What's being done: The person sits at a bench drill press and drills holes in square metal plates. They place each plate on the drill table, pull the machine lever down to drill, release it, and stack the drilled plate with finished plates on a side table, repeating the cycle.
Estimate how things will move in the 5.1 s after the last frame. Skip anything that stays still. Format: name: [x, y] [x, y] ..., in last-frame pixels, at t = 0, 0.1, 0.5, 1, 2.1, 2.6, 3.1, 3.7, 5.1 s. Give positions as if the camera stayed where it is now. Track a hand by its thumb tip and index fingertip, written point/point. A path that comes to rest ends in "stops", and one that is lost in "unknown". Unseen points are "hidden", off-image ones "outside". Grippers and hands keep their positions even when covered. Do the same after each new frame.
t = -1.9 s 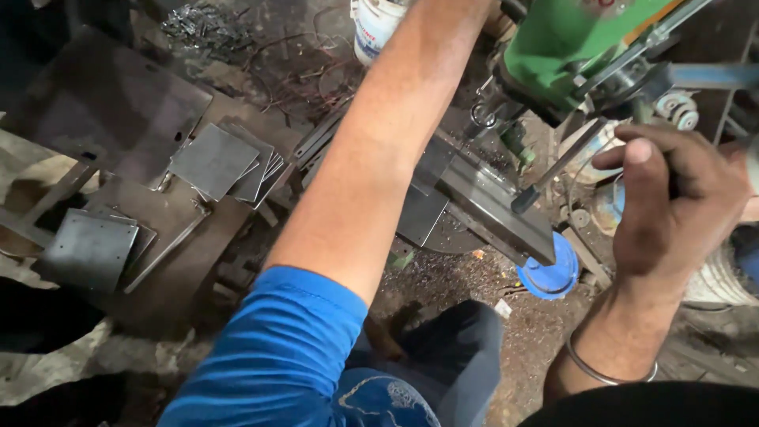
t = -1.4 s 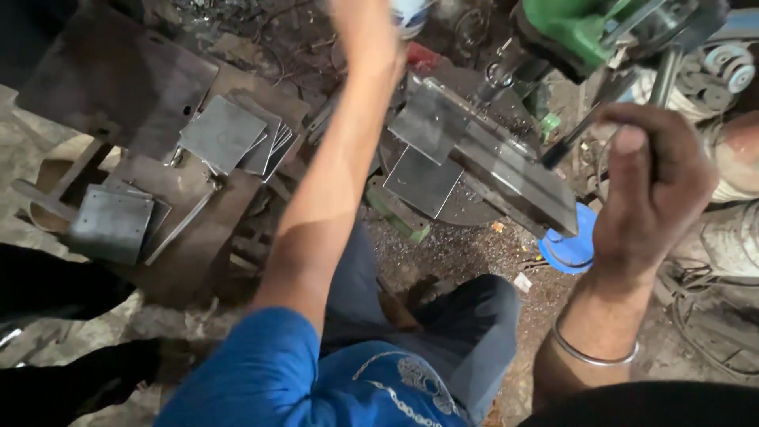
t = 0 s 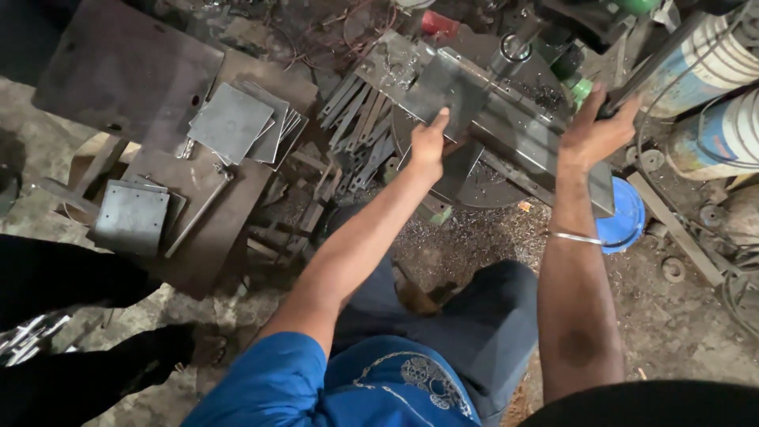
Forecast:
square metal plate: [445, 96] [444, 97] [445, 97] [441, 100] [513, 164] [446, 112] [460, 110] [459, 110] [466, 115]
left hand: [446, 110]/[450, 115] [444, 110]/[448, 113] [428, 113]/[430, 116] [424, 107]/[428, 106] [488, 172]/[489, 170] [431, 119]/[434, 121] [452, 122]/[448, 120] [450, 119]/[446, 117] [437, 119]/[440, 127]
right hand: [602, 84]/[609, 93] [601, 83]/[615, 87] [606, 86]/[634, 78] [607, 81]/[619, 84] unknown

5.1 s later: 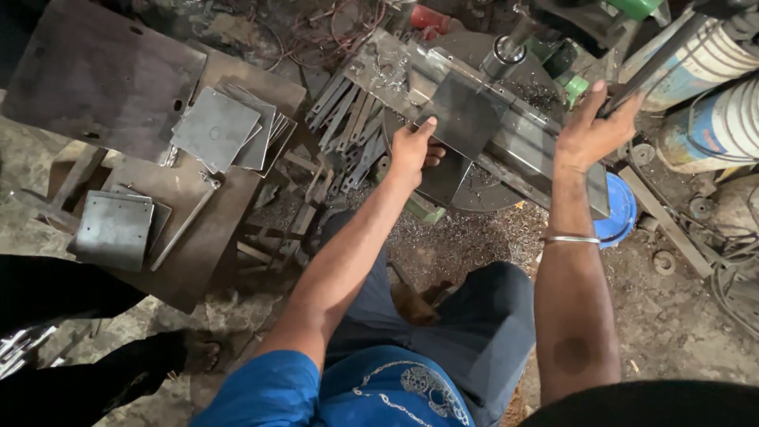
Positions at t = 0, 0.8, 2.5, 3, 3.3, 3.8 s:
square metal plate: [461, 115] [463, 116] [452, 126] [514, 213] [413, 116] [493, 157]
drill press feed lever: [652, 64] [656, 62] hidden [661, 14] [674, 25] [657, 16]
left hand: [432, 119]/[435, 126] [432, 119]/[430, 133] [445, 139]/[444, 144] [510, 208]/[514, 208] [413, 128]/[415, 138] [476, 164]/[480, 174]

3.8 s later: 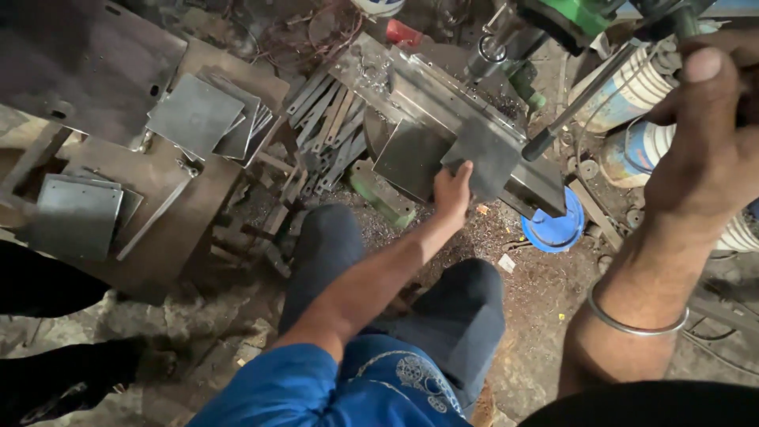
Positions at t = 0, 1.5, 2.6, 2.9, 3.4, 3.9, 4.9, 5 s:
square metal plate: [483, 158] [466, 134] [471, 135] [471, 134] [476, 137] [475, 133] [469, 130] [465, 131]
drill press feed lever: [682, 30] [676, 55] [624, 87] [622, 88] [636, 90] [636, 86] [622, 80] [619, 80]
left hand: [466, 164]/[469, 174] [457, 141]/[456, 142] [458, 142]/[458, 141] [459, 141]/[460, 139] [464, 143]/[464, 142] [452, 143]/[456, 147] [454, 147]/[456, 158] [453, 147]/[457, 160]
right hand: [713, 69]/[687, 67] [655, 97]/[644, 95] [572, 118]/[615, 95] [552, 121]/[574, 113] [575, 105]/[592, 108] [588, 101]/[614, 96] [583, 91]/[604, 94] [582, 89]/[596, 93]

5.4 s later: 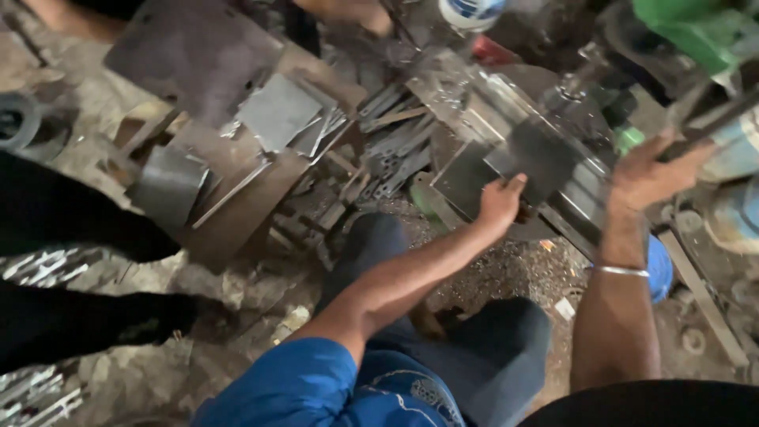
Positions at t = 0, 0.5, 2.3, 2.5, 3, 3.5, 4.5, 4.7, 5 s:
square metal plate: [534, 158] [524, 164] [543, 177] [619, 313] [538, 170] [528, 141] [527, 148] stops
drill press feed lever: [712, 125] [700, 134] [745, 138] [737, 140] [758, 144] [734, 129] [724, 150] [724, 153] [737, 143]
left hand: [519, 173]/[524, 187] [518, 175]/[523, 190] [534, 196]/[533, 216] [598, 293]/[591, 297] [521, 159]/[525, 163] [509, 147]/[508, 148] stops
right hand: [664, 132]/[707, 128] [673, 123]/[728, 126] outside outside outside outside [640, 174]/[703, 148] [633, 177]/[659, 153] [639, 164]/[653, 158]

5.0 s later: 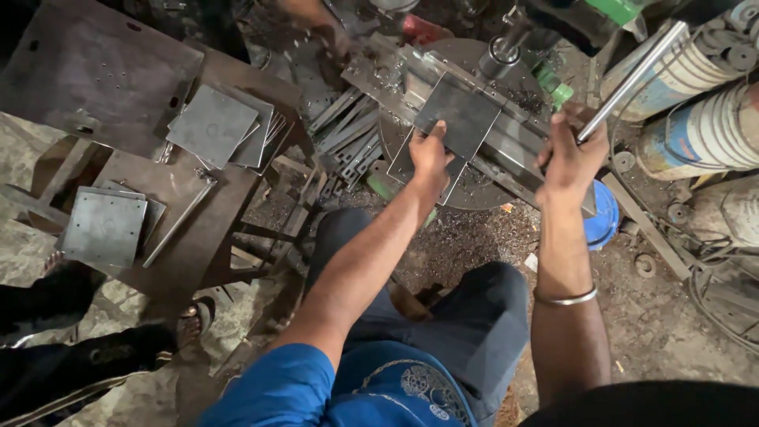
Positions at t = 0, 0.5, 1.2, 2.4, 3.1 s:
drill press feed lever: [632, 81] [632, 76] [637, 78] [653, 75] [642, 77]
left hand: [442, 122]/[438, 116] [440, 121]/[437, 119] [440, 121]/[437, 118] [402, 123]/[401, 115] [427, 123]/[423, 129]
right hand: [553, 116]/[564, 108] [565, 108]/[574, 103] [562, 113]/[572, 109] [597, 94]/[616, 90] [597, 96]/[613, 95]

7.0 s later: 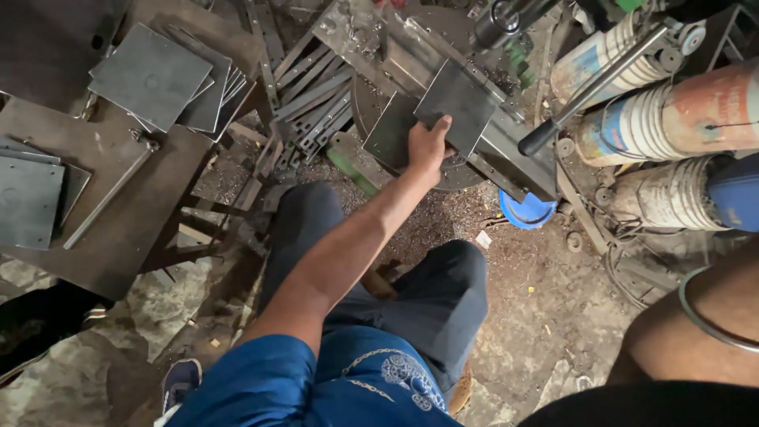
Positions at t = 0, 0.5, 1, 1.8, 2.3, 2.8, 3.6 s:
square metal plate: [457, 107] [459, 109] [466, 110] [462, 114] [473, 113] [473, 112] [471, 105]
drill press feed lever: hidden hidden [680, 59] [617, 79] [628, 82] [639, 93] [617, 79]

